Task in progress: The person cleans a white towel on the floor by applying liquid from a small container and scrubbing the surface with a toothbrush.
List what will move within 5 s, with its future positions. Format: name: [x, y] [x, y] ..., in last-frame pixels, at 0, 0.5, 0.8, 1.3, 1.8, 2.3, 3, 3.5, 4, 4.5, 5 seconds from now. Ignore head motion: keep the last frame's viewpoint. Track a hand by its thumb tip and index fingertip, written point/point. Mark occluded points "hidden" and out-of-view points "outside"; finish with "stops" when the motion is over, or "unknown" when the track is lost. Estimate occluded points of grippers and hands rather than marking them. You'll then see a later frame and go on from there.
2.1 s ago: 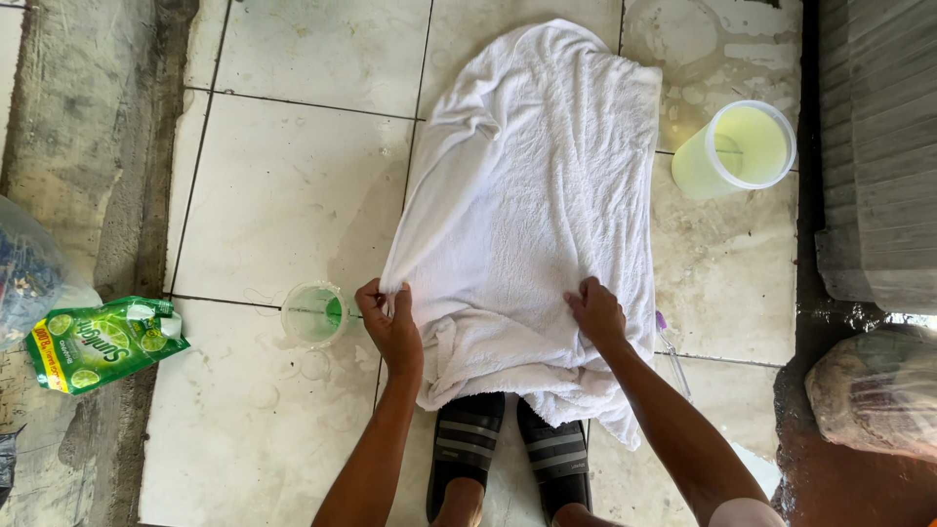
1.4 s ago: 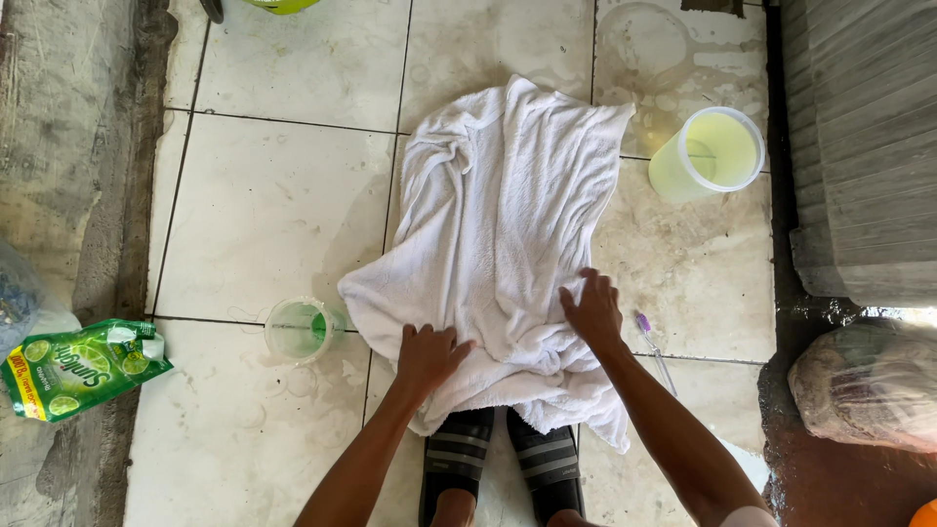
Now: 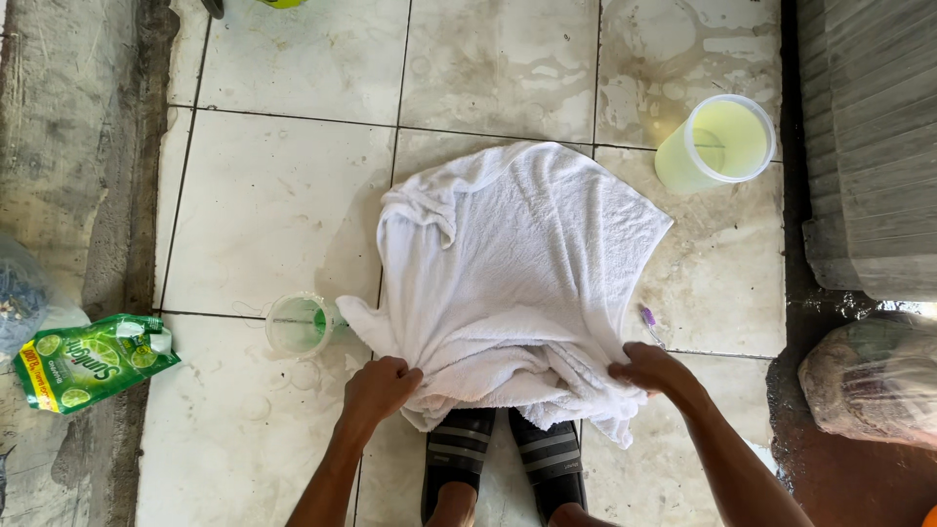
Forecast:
white towel: [515, 290] [513, 284] [509, 298] [516, 307] [507, 292] [510, 295] [501, 296] [503, 295] [500, 312] [502, 311] [493, 327]
left hand: [415, 366]/[402, 383] [475, 341]/[463, 322] [472, 365]/[457, 371] [438, 304]/[437, 281] [384, 196]/[362, 164] [405, 268]/[402, 275] [376, 260]/[349, 245] [444, 323]/[428, 338] [442, 352]/[428, 358] [407, 293]/[400, 294] [407, 319]/[396, 327]
right hand: [605, 367]/[617, 359] [546, 310]/[555, 316] [555, 349]/[574, 364] [561, 367]/[582, 379] [558, 366]/[577, 377] [558, 365]/[576, 376] [552, 359]/[571, 370] [544, 319]/[553, 320] [556, 344]/[565, 347] [531, 284]/[549, 271] [549, 341]/[564, 345]

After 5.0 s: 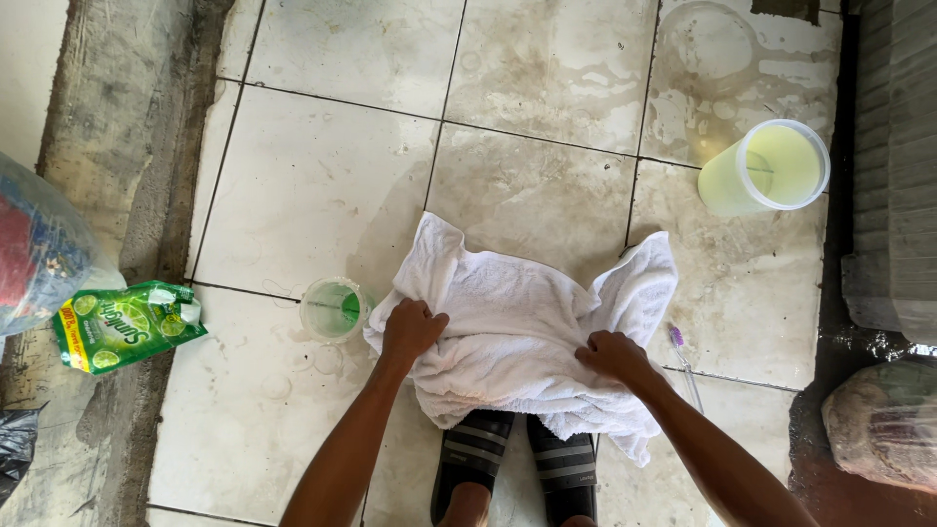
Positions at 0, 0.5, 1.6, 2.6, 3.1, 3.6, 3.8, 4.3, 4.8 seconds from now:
white towel: [524, 334] [523, 342] [541, 327] [534, 361] [570, 242] [544, 204] [541, 219] [538, 224] [529, 232]
left hand: [441, 317]/[428, 324] [465, 270]/[462, 256] [494, 216]/[494, 210] [469, 395]/[477, 346] [486, 253]/[484, 220] [480, 359]/[490, 333] [475, 400]/[474, 371] [466, 309]/[434, 276] [462, 346]/[442, 324]
right hand: [577, 353]/[592, 359] [560, 297]/[566, 287] [629, 231]/[629, 234] [589, 417]/[583, 361] [667, 250]/[663, 231] [605, 353]/[595, 315] [574, 406]/[564, 370] [600, 313]/[622, 290] [580, 376]/[600, 373]

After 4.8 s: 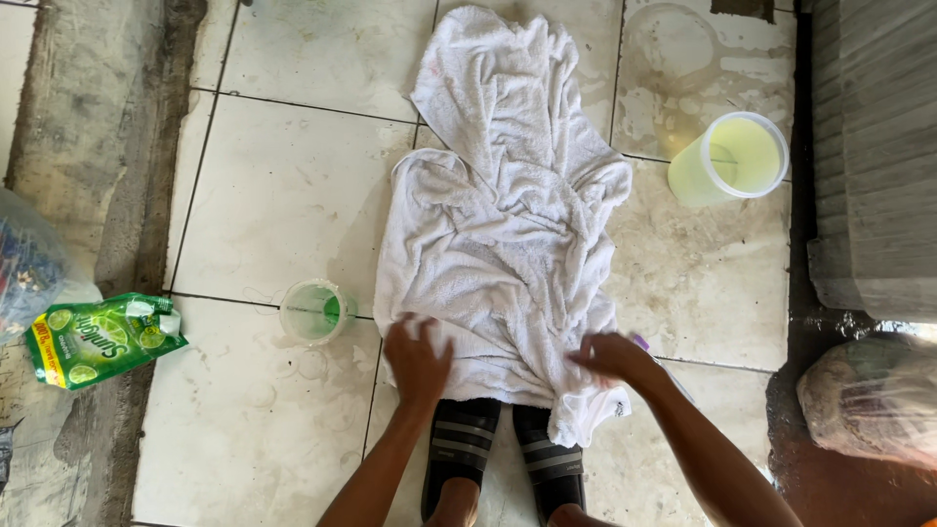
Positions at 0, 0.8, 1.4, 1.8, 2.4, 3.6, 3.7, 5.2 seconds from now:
white towel: [505, 227] [510, 197] [506, 240] [508, 207] [503, 201] [506, 208] [508, 218] [506, 222]
left hand: [444, 342]/[423, 320] [519, 348]/[513, 338] [457, 319]/[418, 290] [447, 267]/[432, 262] [433, 340]/[421, 329] [445, 367]/[441, 364] [442, 388]/[434, 383] [395, 354]/[398, 346]
right hand: [560, 365]/[580, 362] [547, 330]/[549, 296] [557, 322]/[588, 287] [587, 252]/[615, 245] [570, 312]/[575, 311] [596, 348]/[594, 350] [588, 384]/[592, 387] [560, 386]/[578, 382]

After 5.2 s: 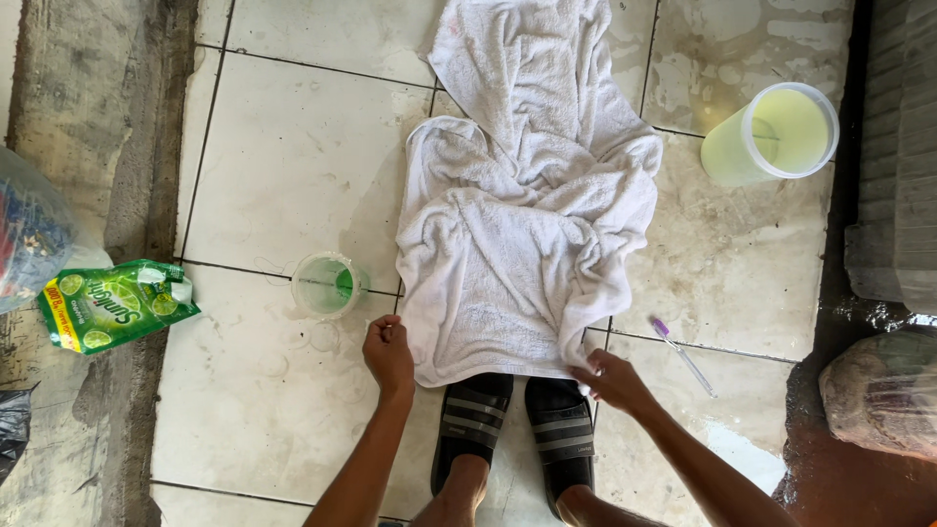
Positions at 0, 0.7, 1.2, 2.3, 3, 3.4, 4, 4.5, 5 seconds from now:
left hand: [406, 333]/[409, 325] [526, 332]/[528, 336] [514, 312]/[504, 307] [510, 314]/[500, 305] [515, 305]/[506, 298] [562, 328]/[553, 320] [542, 321]/[538, 321] [538, 323]/[535, 323] [562, 368]/[563, 367]
right hand: [573, 369]/[592, 365] [533, 365]/[536, 347] [541, 323]/[547, 304] [615, 296]/[611, 288] [598, 307]/[592, 307] [565, 296]/[559, 295] [555, 317]/[547, 293] [558, 334]/[553, 313] [575, 383]/[557, 360]

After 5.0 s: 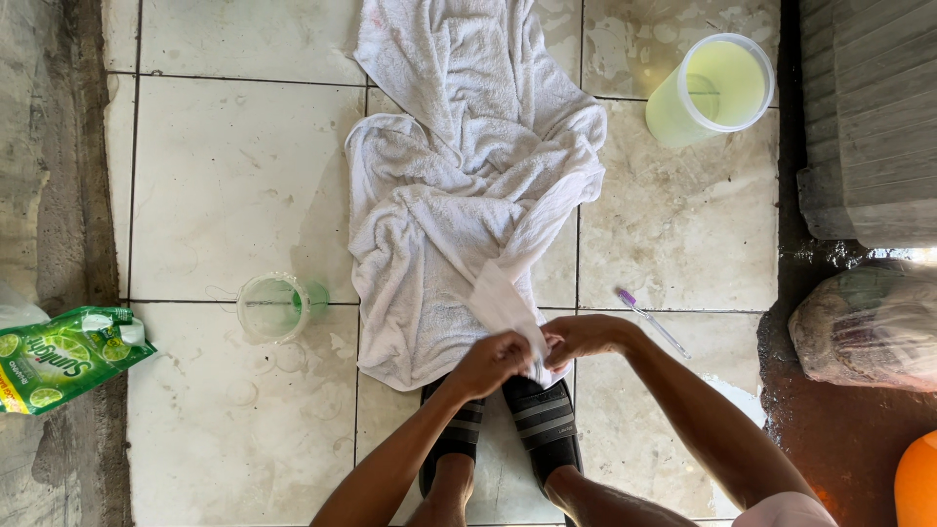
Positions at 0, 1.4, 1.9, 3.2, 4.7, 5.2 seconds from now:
left hand: [527, 350]/[528, 349] [467, 382]/[452, 387] [476, 344]/[464, 330] [467, 332]/[455, 322] [402, 311]/[392, 292] [363, 329]/[344, 333]
right hand: [540, 364]/[523, 343] [546, 322]/[553, 320] [552, 302]/[551, 299] [542, 357]/[542, 360] [523, 320]/[534, 320] [521, 317]/[532, 318]

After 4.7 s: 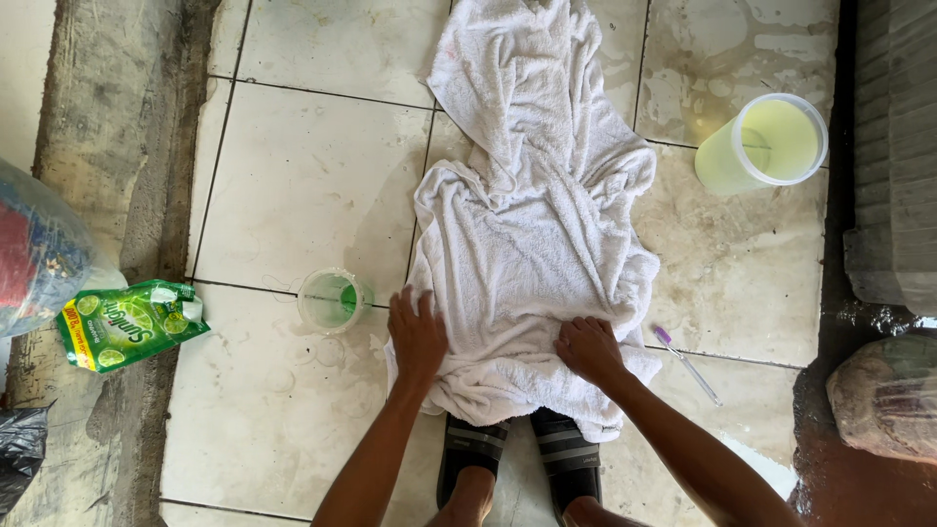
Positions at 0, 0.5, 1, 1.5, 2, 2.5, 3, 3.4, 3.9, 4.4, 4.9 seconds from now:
purple toothbrush: [685, 363] [685, 363] [685, 363] [685, 363] [685, 363] [685, 363] [694, 349] [701, 339] [668, 320] [709, 345] [680, 312]
left hand: [442, 317]/[435, 298] [403, 330]/[383, 332] [495, 340]/[483, 319] [496, 340]/[483, 330] [495, 338]/[482, 328] [496, 337]/[482, 328] [498, 329]/[490, 318] [537, 348]/[521, 339] [532, 360]/[513, 356] [506, 328]/[505, 312] [488, 344]/[477, 336]
right hand: [555, 341]/[567, 343] [554, 338]/[565, 340] [551, 337]/[559, 316] [549, 364]/[552, 365] [623, 311]/[641, 297] [609, 325]/[625, 329] [678, 336]/[675, 346] [686, 347]/[690, 347] [639, 328]/[654, 328] [680, 346]/[701, 359] [653, 321]/[674, 315]

